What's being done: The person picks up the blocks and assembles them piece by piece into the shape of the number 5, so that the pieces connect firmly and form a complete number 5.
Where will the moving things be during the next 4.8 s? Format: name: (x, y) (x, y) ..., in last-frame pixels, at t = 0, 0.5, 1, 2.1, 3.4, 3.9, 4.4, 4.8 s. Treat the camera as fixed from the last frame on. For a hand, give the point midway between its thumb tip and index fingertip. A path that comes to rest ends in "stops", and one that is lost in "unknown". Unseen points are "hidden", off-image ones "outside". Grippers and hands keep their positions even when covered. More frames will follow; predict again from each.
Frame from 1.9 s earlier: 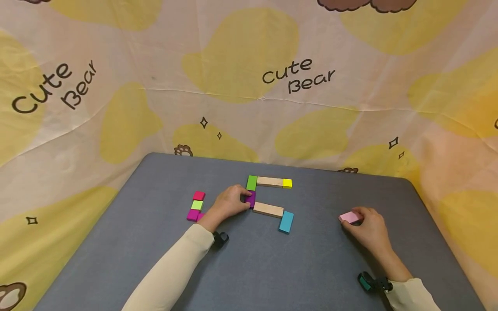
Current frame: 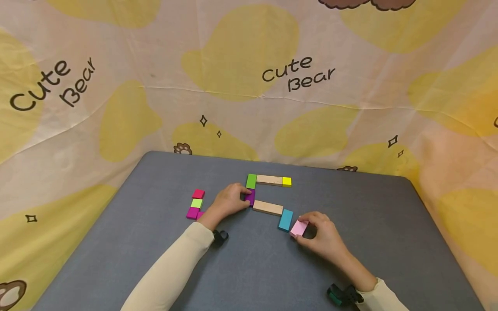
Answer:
light pink rectangular block: (300, 227) (285, 239) (277, 242) stops
magenta rectangular block: hidden (206, 217) (206, 217) (206, 217) (207, 218) (207, 218) (212, 219) (227, 227)
left hand: (248, 199) (248, 199) (247, 199) (247, 198) (211, 215) (208, 219) (213, 221) (230, 229)
right hand: (295, 230) (281, 242) (272, 246) stops

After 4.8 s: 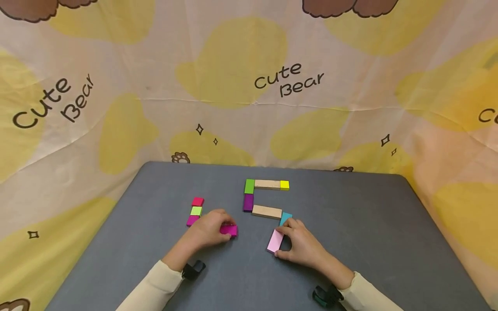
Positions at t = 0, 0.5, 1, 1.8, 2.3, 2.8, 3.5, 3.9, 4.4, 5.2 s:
magenta rectangular block: (227, 231) (243, 240) (252, 247) stops
red square block: (198, 201) (198, 201) (198, 201) (198, 201) (198, 201) (198, 201) (198, 201) (196, 201) (197, 201) (209, 211)
left hand: (229, 232) (246, 242) (255, 249) (259, 249) (244, 231) (220, 211) (200, 199) (197, 199) (197, 202) (209, 212)

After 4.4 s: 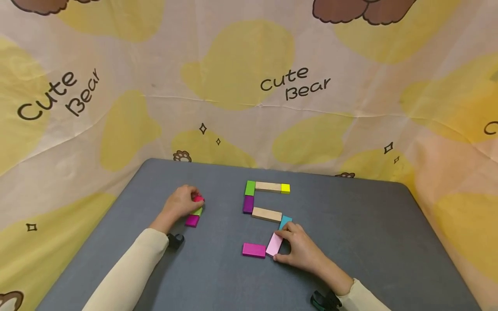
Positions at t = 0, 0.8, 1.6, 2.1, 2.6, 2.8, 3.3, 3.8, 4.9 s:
red square block: (198, 200) (210, 210) (232, 237) (236, 241) stops
left hand: (198, 200) (210, 211) (233, 238) (237, 242) (239, 242) (239, 242) (226, 234) (199, 220) (188, 221)

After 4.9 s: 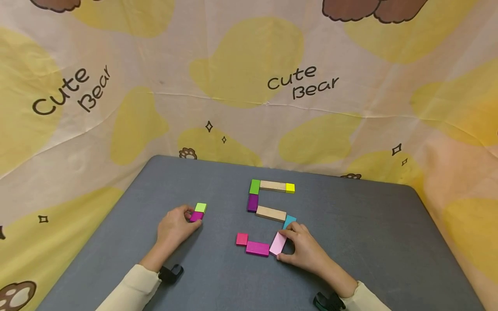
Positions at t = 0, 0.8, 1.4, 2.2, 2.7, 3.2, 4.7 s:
magenta square block: (196, 217) (207, 222) (231, 226) (236, 227) stops
left hand: (193, 218) (205, 223) (228, 227) (234, 229) (232, 224) (210, 209) unknown

